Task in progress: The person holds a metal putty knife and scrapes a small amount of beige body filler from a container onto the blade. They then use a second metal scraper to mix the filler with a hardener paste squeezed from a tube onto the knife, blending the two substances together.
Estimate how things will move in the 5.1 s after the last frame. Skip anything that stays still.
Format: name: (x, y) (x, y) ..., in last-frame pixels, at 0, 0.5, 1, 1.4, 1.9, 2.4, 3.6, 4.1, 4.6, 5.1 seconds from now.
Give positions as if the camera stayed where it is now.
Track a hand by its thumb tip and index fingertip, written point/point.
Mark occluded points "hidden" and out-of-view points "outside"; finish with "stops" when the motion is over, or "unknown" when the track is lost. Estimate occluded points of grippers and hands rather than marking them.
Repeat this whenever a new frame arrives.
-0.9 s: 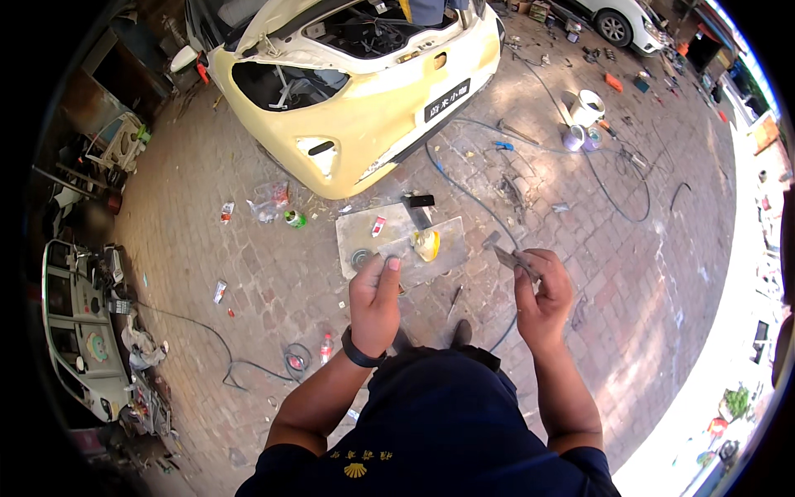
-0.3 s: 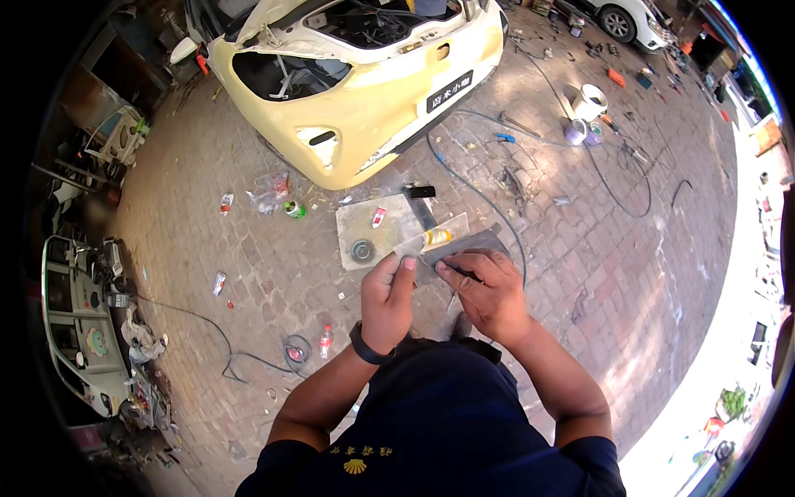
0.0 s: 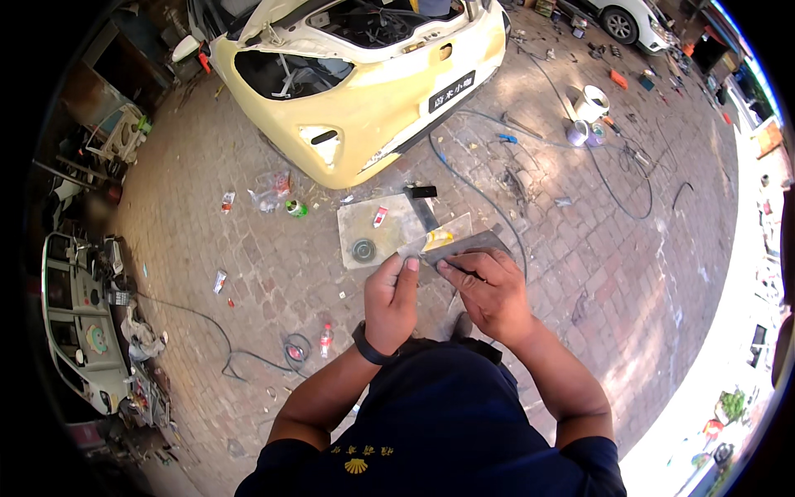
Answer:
wide metal putty knife with beige filler: (434, 237) (429, 251) (398, 256) (412, 267) (430, 254) (457, 266) (432, 243) (430, 241) (434, 252) (445, 262)
dark metal scraper: (466, 246) (459, 239) (423, 238) (426, 246) (489, 255) (480, 255) (482, 238) (469, 239) (471, 233) (473, 243)
left hand: (413, 261)/(418, 274) (414, 260)/(414, 271) (390, 266)/(391, 274) (383, 264)/(389, 272) (404, 265)/(413, 265) (447, 295)/(434, 303) (408, 250)/(419, 260) (410, 250)/(415, 268) (415, 256)/(412, 274) (418, 252)/(425, 261)
right hand: (467, 283)/(449, 265) (470, 262)/(450, 251) (448, 259)/(427, 248) (454, 260)/(435, 249) (509, 242)/(503, 232) (500, 243)/(493, 237) (477, 279)/(461, 260) (478, 269)/(460, 250) (477, 268)/(459, 248) (491, 269)/(476, 249)

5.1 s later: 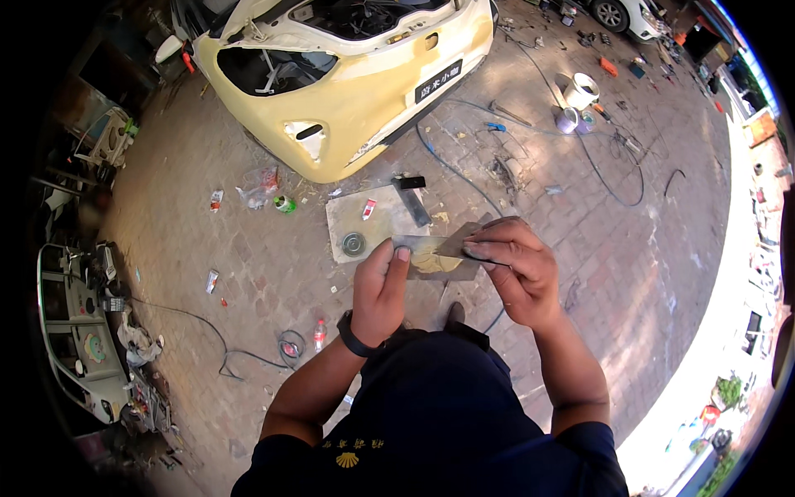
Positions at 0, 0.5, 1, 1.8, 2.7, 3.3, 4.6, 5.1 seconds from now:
wide metal putty knife with beige filler: (435, 258) (438, 241) (458, 255) (428, 263) (454, 280) (417, 226) (422, 241) (419, 247)
dark metal scraper: (462, 240) (493, 246) (498, 248) (472, 272) (484, 257) (458, 236) (453, 248) (465, 230)
left hand: (406, 249)/(414, 258) (409, 252)/(412, 268) (434, 285)/(423, 297) (395, 238)/(408, 246) (423, 263)/(427, 271) (395, 242)/(404, 254) (402, 253)/(412, 245) (401, 251)/(406, 261)
right hand: (481, 266)/(466, 246) (512, 238)/(505, 231) (509, 247)/(503, 239) (501, 267)/(491, 259) (501, 266)/(492, 254) (462, 270)/(445, 256) (469, 272)/(448, 253) (469, 266)/(449, 248)

